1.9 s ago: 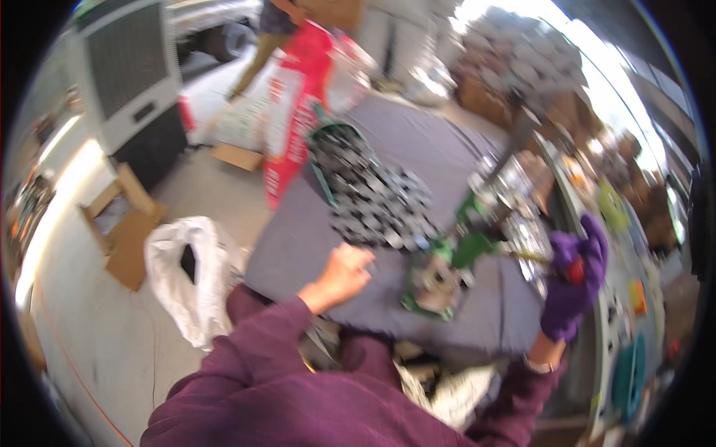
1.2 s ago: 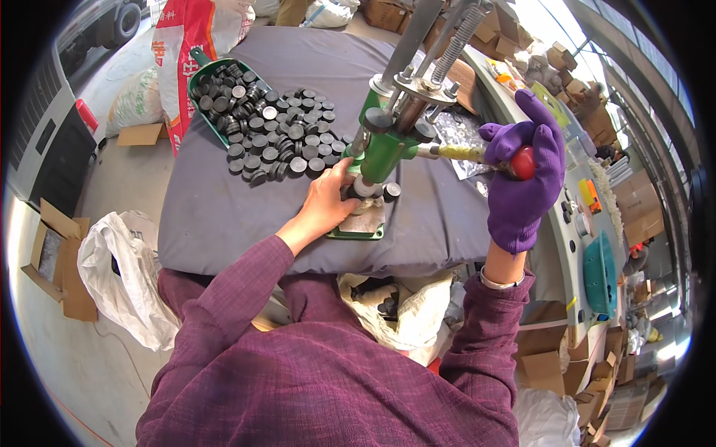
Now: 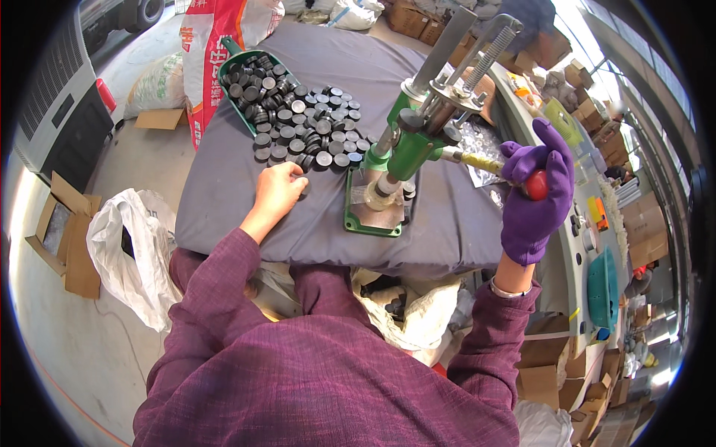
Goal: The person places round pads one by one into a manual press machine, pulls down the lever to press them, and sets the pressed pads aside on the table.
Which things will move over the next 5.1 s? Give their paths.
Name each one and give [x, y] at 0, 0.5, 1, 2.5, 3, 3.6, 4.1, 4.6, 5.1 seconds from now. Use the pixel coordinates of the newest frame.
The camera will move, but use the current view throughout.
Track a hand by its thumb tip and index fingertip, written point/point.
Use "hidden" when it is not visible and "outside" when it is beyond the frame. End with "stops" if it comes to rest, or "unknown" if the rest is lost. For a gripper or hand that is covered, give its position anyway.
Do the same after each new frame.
press lever with red knob: [488, 164] [491, 168] [488, 167] [464, 191] [463, 194] [463, 192] [464, 192] [470, 181] [487, 157]
round black pad: [302, 187] [297, 193] [370, 192] [367, 190] [370, 191] [371, 189] [374, 189] hidden hidden
left hand: [302, 178]/[298, 172] [296, 204]/[301, 179] [369, 201]/[371, 158] [374, 200]/[366, 156] [377, 204]/[370, 159] [374, 198]/[371, 157] [377, 199]/[374, 157] [351, 195]/[356, 169] [325, 177]/[328, 161]
right hand: [559, 162]/[536, 123] [563, 165]/[539, 125] [560, 169]/[537, 124] [466, 255]/[459, 231] [460, 265]/[450, 242] [462, 259]/[453, 237] [464, 262]/[456, 245] [502, 232]/[489, 205] [553, 147]/[527, 112]

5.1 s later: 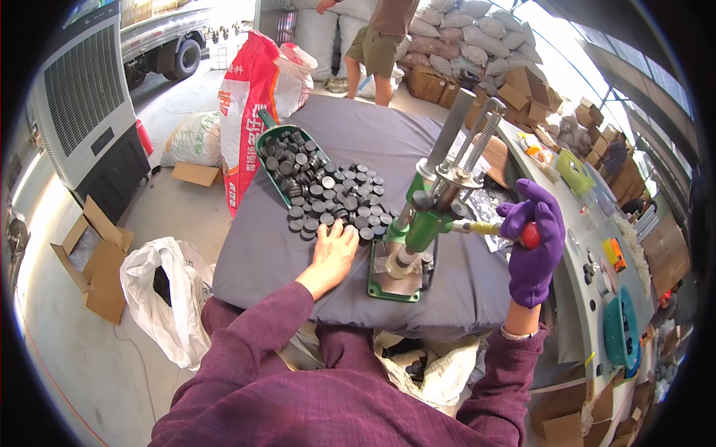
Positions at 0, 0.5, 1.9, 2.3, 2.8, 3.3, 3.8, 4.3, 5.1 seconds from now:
press lever with red knob: [488, 228] [488, 230] [489, 230] [487, 237] [466, 266] [484, 241] [486, 242] [463, 265] [480, 244]
round black pad: hidden hidden [330, 251] [330, 251] [339, 253] [348, 255] [396, 261] hidden hidden
left hand: [351, 248]/[354, 234] [353, 262]/[351, 261] [384, 269]/[388, 235] [398, 270]/[392, 232] [362, 256]/[365, 239] [352, 262]/[351, 238] [400, 270]/[393, 228] [376, 260]/[380, 230] [328, 259]/[331, 245]
right hand: [544, 210]/[522, 183] [545, 209]/[522, 183] [552, 208]/[523, 176] [549, 233]/[523, 202] [472, 316]/[460, 304] [538, 237]/[518, 206] [542, 245]/[520, 210] [472, 321]/[463, 305] [531, 251]/[512, 223]

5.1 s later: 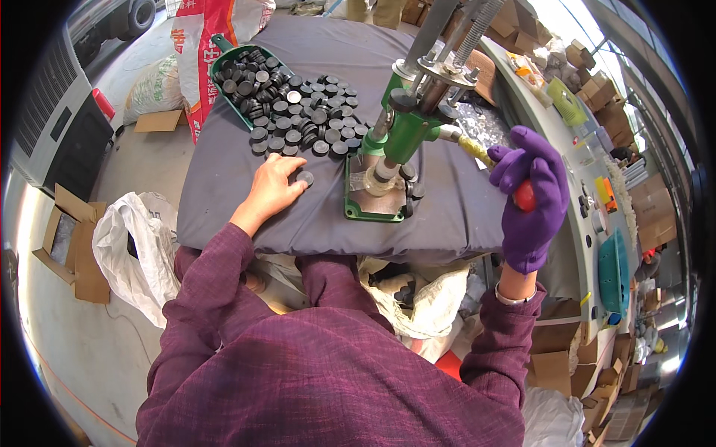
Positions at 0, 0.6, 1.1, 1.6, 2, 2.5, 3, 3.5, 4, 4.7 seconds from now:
press lever with red knob: [479, 152] [485, 137] [462, 185] [469, 158] [478, 151] [481, 154] [477, 153] [457, 175] [480, 149] [474, 150]
round black pad: [304, 179] [368, 176] [374, 179] hidden hidden hidden hidden hidden hidden hidden
round black pad: hidden hidden hidden hidden [306, 166] [340, 169] [374, 176] hidden hidden hidden
round black pad: hidden hidden hidden hidden [327, 160] [327, 160] [327, 160] [322, 166] [317, 173] [374, 174]
left hand: [300, 180]/[301, 164] [365, 187]/[366, 142] [373, 182]/[372, 139] [338, 154]/[350, 146] [300, 168]/[304, 153] [342, 180]/[343, 144] [378, 185]/[368, 137] [332, 165]/[343, 149] [317, 183]/[320, 167] [381, 185]/[371, 141]
right hand: [542, 166]/[517, 130] [560, 127]/[525, 87] [469, 249]/[459, 235] [504, 202]/[488, 175] [536, 169]/[510, 137] [536, 171]/[511, 140] [537, 180]/[511, 148] [467, 239]/[452, 223] [545, 162]/[513, 127] [542, 182]/[511, 145]

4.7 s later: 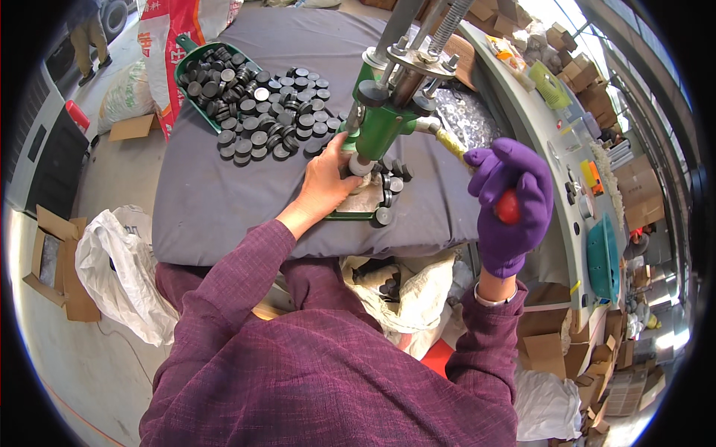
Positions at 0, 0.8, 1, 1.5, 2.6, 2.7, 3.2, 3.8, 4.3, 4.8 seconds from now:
press lever with red knob: [456, 148] [454, 156] [457, 153] [455, 151] [456, 152] [459, 148] [463, 140] [455, 147] [445, 175] [461, 146]
round black pad: hidden [293, 169] [295, 171] [347, 172] hidden hidden hidden hidden hidden hidden
round black pad: hidden [301, 156] [301, 156] [301, 156] [296, 167] [297, 165] [303, 169] [349, 170] hidden hidden
round black pad: hidden hidden hidden hidden hidden hidden hidden [279, 152] [284, 158] [288, 164]
left hand: [358, 181]/[345, 135] [291, 179]/[296, 161] [293, 180]/[296, 163] [344, 183]/[339, 136] [292, 174]/[293, 158] [292, 175]/[292, 159] [308, 179]/[307, 152] [356, 180]/[341, 131] [291, 166]/[297, 149] [288, 173]/[286, 158]
right hand: [533, 183]/[498, 142] [492, 205]/[475, 177] [513, 180]/[492, 151] [521, 182]/[495, 149] [513, 178]/[488, 147] [520, 169]/[494, 135] [542, 148]/[502, 108] [532, 190]/[496, 154] [470, 236]/[450, 216] [536, 164]/[500, 128]

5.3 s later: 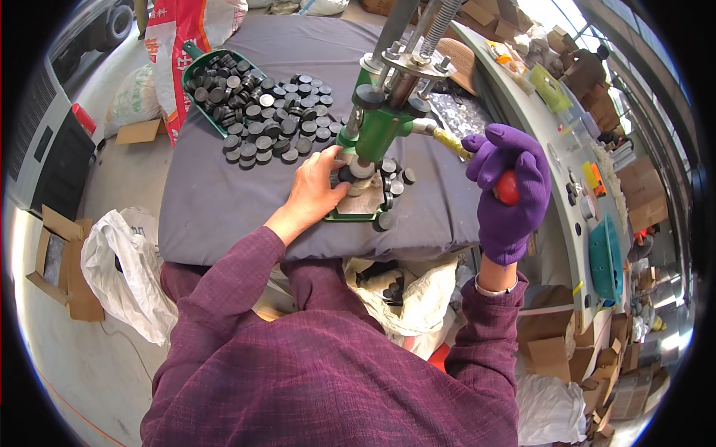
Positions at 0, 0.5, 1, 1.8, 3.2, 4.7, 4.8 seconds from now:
press lever with red knob: [455, 144] [441, 175] [442, 162] [455, 141] [459, 120] [460, 97] [460, 97]
round black pad: hidden hidden [285, 166] [348, 175] hidden hidden hidden
left hand: [342, 184]/[338, 147] [333, 176]/[337, 146] [279, 177]/[285, 163] [346, 186]/[340, 143] [346, 142]/[354, 136] [321, 182]/[328, 176] [309, 179]/[315, 174]
right hand: [530, 163]/[492, 129] [453, 250]/[435, 234] [474, 219]/[454, 201] [530, 155]/[491, 127] [538, 78]/[487, 62] [385, 159]/[382, 153] [378, 157]/[375, 151]

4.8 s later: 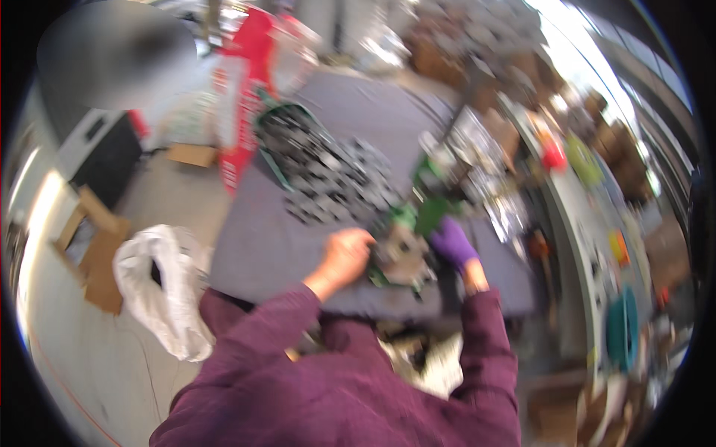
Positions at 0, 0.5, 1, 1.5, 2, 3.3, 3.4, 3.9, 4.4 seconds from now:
handful of round black pads: hidden [438, 255] [436, 258] [437, 259] [442, 283] [437, 327] [429, 353] [429, 353] hidden
left hand: [364, 245]/[371, 241] [364, 247]/[370, 242] [368, 249]/[374, 242] [371, 266]/[377, 257] [425, 325]/[440, 311] [423, 352]/[433, 347] [423, 343]/[437, 335] [424, 307]/[437, 291] [435, 340]/[459, 322]
right hand: [428, 233]/[426, 226] [433, 261]/[439, 252] [417, 288]/[423, 271] [443, 271]/[449, 259] [430, 238]/[427, 226] [442, 328]/[444, 312] [448, 330]/[452, 314] [464, 314]/[465, 299] [457, 342]/[460, 328]

